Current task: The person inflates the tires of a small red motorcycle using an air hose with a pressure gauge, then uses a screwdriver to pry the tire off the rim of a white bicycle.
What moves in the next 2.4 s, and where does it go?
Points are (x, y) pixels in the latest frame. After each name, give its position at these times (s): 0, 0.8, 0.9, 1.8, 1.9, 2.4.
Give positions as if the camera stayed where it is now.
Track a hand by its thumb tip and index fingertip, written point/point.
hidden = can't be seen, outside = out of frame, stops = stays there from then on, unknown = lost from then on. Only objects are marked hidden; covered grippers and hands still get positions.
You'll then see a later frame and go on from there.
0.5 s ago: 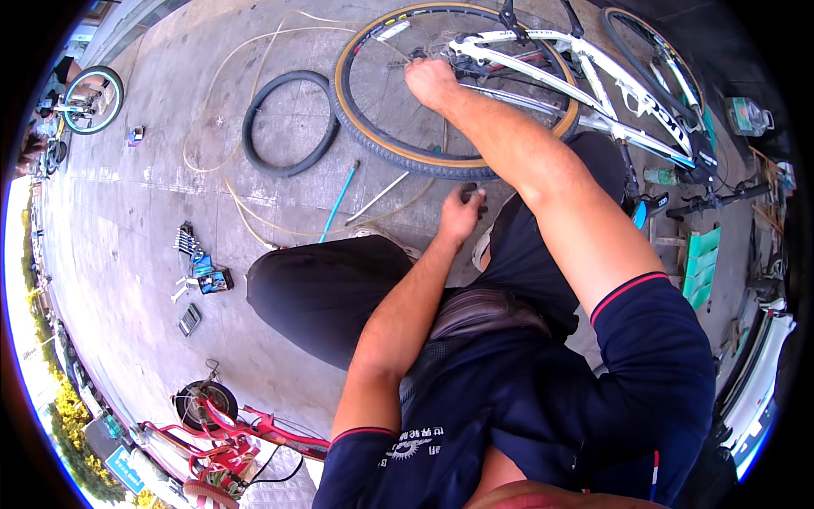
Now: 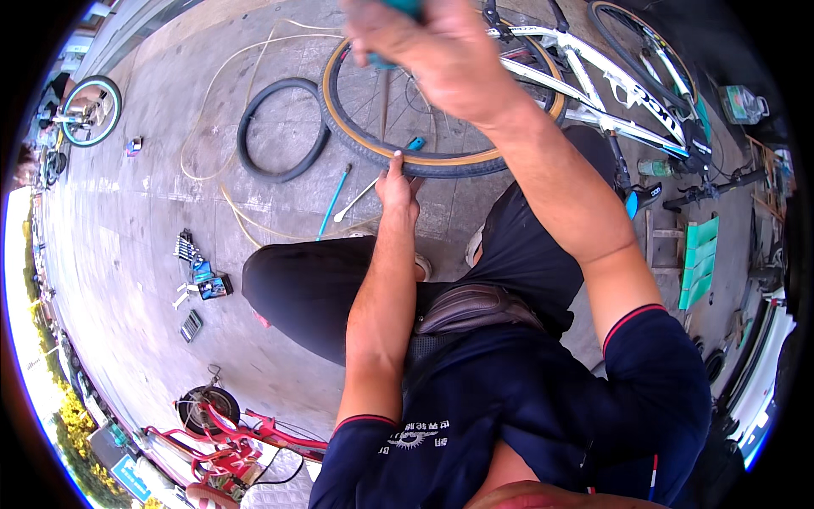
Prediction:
long screwdriver with teal handle: (388, 28) (429, 210) (427, 233) (428, 62) (427, 68) (408, 66)
right hand: (352, 16)/outside (406, 228)/(412, 178) (401, 241)/(413, 206) (408, 63)/(408, 77) (412, 82)/(408, 99) (392, 82)/(385, 97)

